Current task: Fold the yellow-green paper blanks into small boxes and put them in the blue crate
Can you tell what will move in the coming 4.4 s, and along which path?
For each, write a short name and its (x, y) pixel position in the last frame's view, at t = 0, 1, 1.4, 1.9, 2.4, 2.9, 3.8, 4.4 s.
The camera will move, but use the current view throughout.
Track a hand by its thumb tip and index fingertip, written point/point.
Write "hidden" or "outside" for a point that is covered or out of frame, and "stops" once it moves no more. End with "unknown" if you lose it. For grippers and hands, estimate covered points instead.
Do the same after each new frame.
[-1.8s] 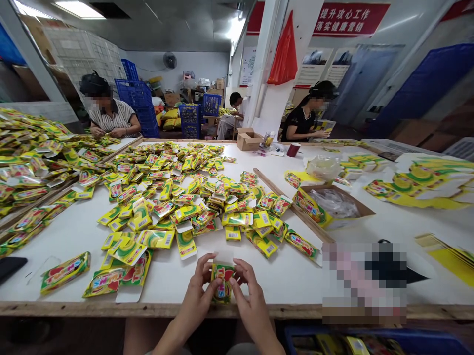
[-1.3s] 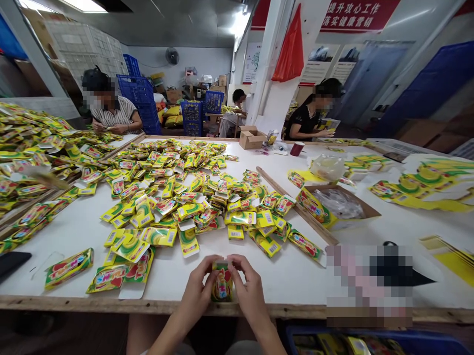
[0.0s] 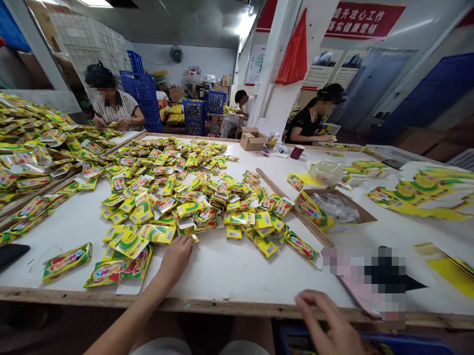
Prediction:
yellow-green paper box: (186, 231) (217, 282) (218, 282) (215, 281) (214, 278) (213, 279) hidden hidden
left hand: (194, 244)/(199, 244) (209, 278)/(210, 268) (210, 273)/(210, 264) (211, 265)/(212, 262) (211, 263)/(212, 261) (210, 267)/(215, 267) (196, 268)/(215, 266) (210, 264)/(201, 251)
right hand: (289, 297)/(287, 297) (222, 270)/(218, 264) (221, 269)/(219, 260) (220, 264)/(217, 264) (220, 256)/(219, 263) (218, 269)/(214, 266) (215, 279)/(213, 259) (221, 274)/(223, 257)

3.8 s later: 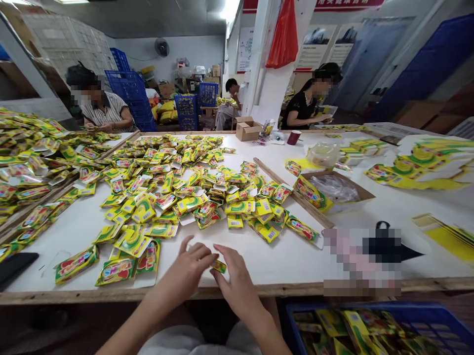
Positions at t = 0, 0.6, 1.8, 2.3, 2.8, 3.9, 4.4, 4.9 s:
yellow-green paper box: (133, 241) (133, 241) (133, 241) (133, 241) (133, 241) (134, 233) (231, 272) (231, 272)
left hand: (199, 258)/(216, 254) (212, 253)/(202, 242) (216, 252)/(217, 254) (213, 267)/(214, 256) (204, 266)/(208, 262) (147, 237)/(148, 235) (221, 252)/(226, 252) (224, 260)/(229, 256)
right hand: (218, 266)/(214, 248) (224, 262)/(224, 246) (223, 249)/(219, 253) (232, 262)/(225, 263) (323, 307)/(318, 303) (242, 276)/(239, 276) (229, 264)/(231, 252) (239, 257)/(232, 255)

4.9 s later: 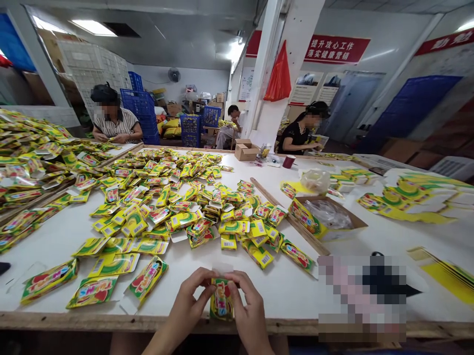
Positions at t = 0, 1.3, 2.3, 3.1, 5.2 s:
yellow-green paper box: (221, 299) (212, 291) hidden hidden hidden
yellow-green paper box: (146, 281) (146, 281) (163, 270) (212, 275) hidden
left hand: (214, 284)/(220, 280) (210, 273)/(212, 274) (159, 287)/(159, 263) (207, 284)/(204, 264) (199, 237)/(205, 229)
right hand: (230, 281)/(223, 278) (219, 271)/(215, 275) unknown

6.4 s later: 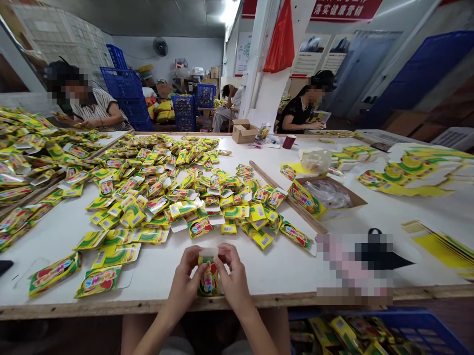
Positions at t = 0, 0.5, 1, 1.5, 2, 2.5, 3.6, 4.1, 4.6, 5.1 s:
yellow-green paper box: (209, 274) (206, 278) (216, 281) hidden hidden hidden hidden hidden hidden hidden
yellow-green paper box: (200, 228) (200, 228) (200, 228) (210, 240) (213, 277) (206, 282) (310, 317) hidden hidden hidden
yellow-green paper box: (180, 224) (180, 224) (180, 224) (180, 224) (180, 224) (180, 224) (177, 224) (212, 269) (221, 275) (213, 277)
left hand: (206, 263)/(208, 253) (206, 264)/(208, 259) (204, 267)/(209, 260) (212, 248)/(209, 231) (208, 270)/(205, 254) (204, 268)/(209, 262) (178, 239)/(185, 229) (210, 260)/(212, 264) (211, 271)/(215, 259) (206, 273)/(214, 261)
right hand: (218, 257)/(213, 251) (212, 263)/(208, 261) (231, 271)/(225, 272) (258, 284)/(256, 282) (221, 266)/(217, 258) (214, 265)/(208, 262) (307, 287)/(306, 283) (210, 277)/(215, 253) (229, 270)/(237, 259) (224, 265)/(214, 262)

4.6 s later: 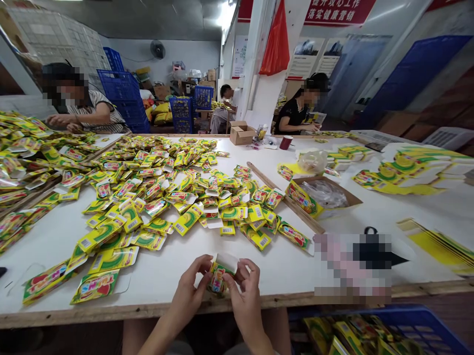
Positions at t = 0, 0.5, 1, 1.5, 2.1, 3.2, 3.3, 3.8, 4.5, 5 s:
yellow-green paper box: (220, 276) (211, 279) (209, 284) (209, 284) hidden hidden hidden hidden hidden hidden
yellow-green paper box: (187, 220) (187, 220) (187, 220) (187, 220) (191, 216) (207, 267) (210, 265) (205, 280) (202, 283) (202, 283)
left hand: (210, 272)/(214, 260) (205, 274)/(212, 263) (206, 274)/(211, 269) (205, 272)/(210, 269) (191, 219)/(192, 210) (188, 259)/(198, 259) (195, 264)/(201, 257) (201, 271)/(207, 263) (202, 265)/(205, 262) (201, 272)/(205, 270)
right hand: (228, 271)/(235, 260) (223, 266)/(213, 263) (215, 272)/(209, 267) (215, 269)/(210, 268) (320, 304)/(318, 305) (224, 264)/(227, 250) (225, 262)/(227, 249) (214, 268)/(211, 268) (209, 265)/(206, 262) (209, 270)/(204, 268)

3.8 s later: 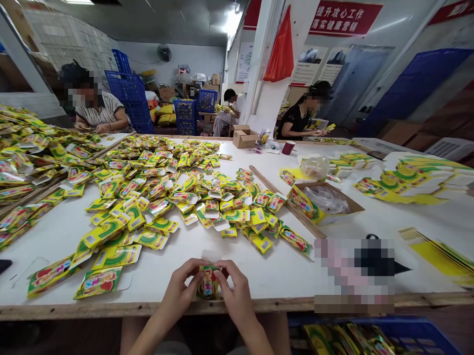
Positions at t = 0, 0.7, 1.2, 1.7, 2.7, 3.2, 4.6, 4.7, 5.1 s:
yellow-green paper box: (208, 281) (206, 284) (206, 284) (348, 344) hidden hidden hidden hidden hidden
yellow-green paper box: (220, 224) (220, 224) (220, 224) (220, 224) (225, 279) (223, 282) stops
left hand: (204, 272)/(210, 264) (206, 266)/(208, 263) (204, 273)/(208, 271) (226, 239)/(229, 231) (219, 271)/(219, 259) (220, 267)/(224, 267) (220, 268)/(224, 267) (220, 266)/(223, 267) (220, 272)/(224, 270)
right hand: (217, 269)/(214, 270) (212, 266)/(209, 263) (212, 271)/(207, 269) (338, 310)/(334, 303) (234, 276)/(237, 264) (231, 267)/(225, 267) (228, 264)/(224, 268) stops

